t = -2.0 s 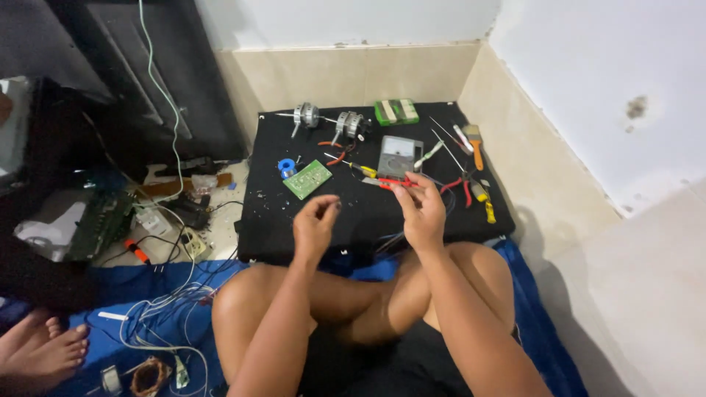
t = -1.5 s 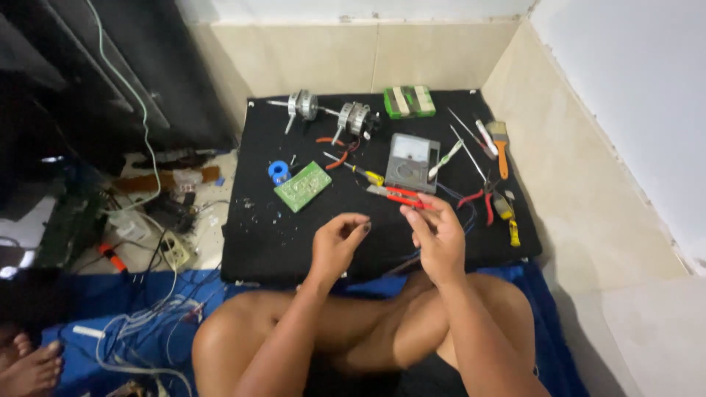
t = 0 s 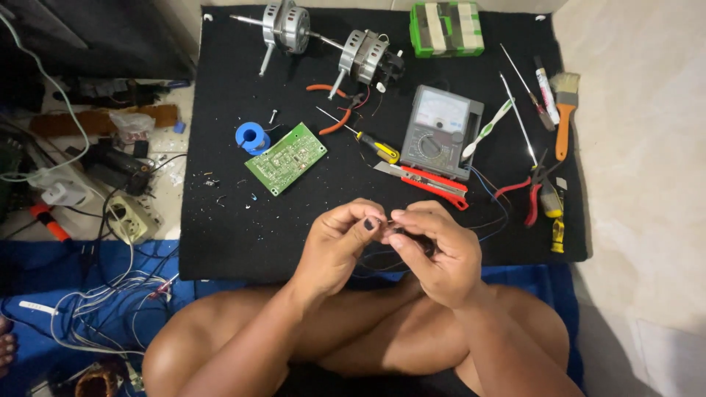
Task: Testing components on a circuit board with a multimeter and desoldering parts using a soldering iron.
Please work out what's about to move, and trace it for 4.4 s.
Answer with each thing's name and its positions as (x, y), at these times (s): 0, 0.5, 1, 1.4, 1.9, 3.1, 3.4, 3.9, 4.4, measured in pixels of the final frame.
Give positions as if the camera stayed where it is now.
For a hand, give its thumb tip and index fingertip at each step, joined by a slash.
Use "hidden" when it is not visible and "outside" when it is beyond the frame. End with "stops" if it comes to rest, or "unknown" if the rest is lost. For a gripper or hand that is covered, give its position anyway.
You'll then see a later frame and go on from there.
left hand: (376, 218)/(382, 221) (378, 220)/(386, 228) (378, 223)/(385, 235) (376, 224)/(383, 237) (377, 226)/(382, 239) (376, 227)/(379, 222) stops

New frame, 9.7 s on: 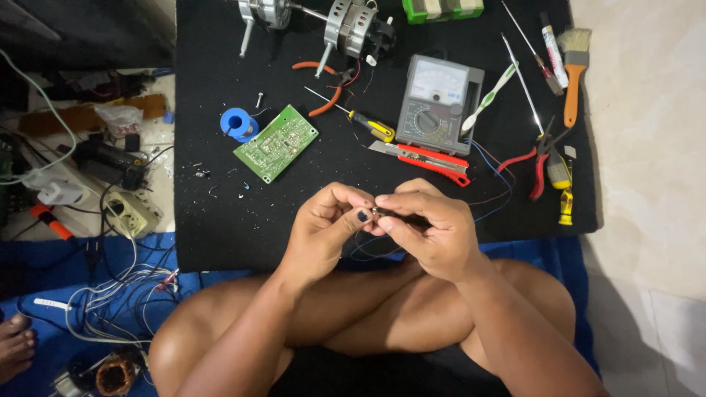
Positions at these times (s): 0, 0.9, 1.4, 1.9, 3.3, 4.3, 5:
red and black multimeter probes: (406, 219) (407, 220) (408, 218) (409, 217) (406, 201) stops
left hand: (368, 211)/(368, 206) (370, 212)/(372, 207) (369, 209)/(371, 203) (361, 201)/(369, 199) (373, 214)/(361, 200) (374, 218)/(367, 199) (378, 223)/(368, 205)
right hand: (380, 222)/(375, 204) (380, 219)/(377, 203) (379, 218)/(376, 199) (381, 219)/(378, 197) (388, 217)/(402, 177) (389, 218)/(407, 179) (391, 215)/(409, 180)

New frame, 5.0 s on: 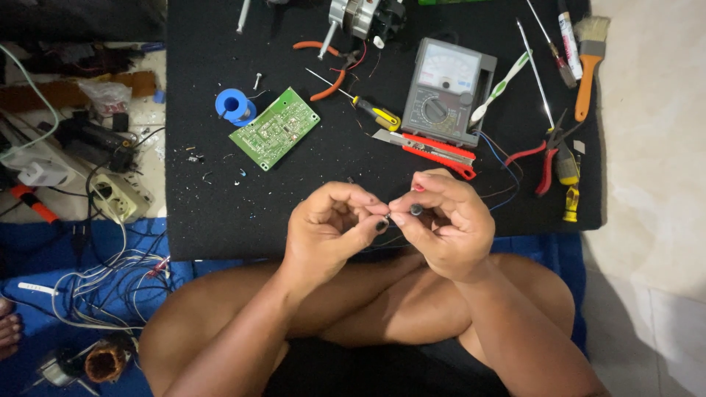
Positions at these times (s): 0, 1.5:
small electronic component: (388, 214) (296, 209)
red and black multimeter probes: (418, 203) (393, 200)
left hand: (383, 222)/(373, 202) (295, 211)/(290, 193)
right hand: (396, 213)/(418, 177) (368, 189)/(373, 179)

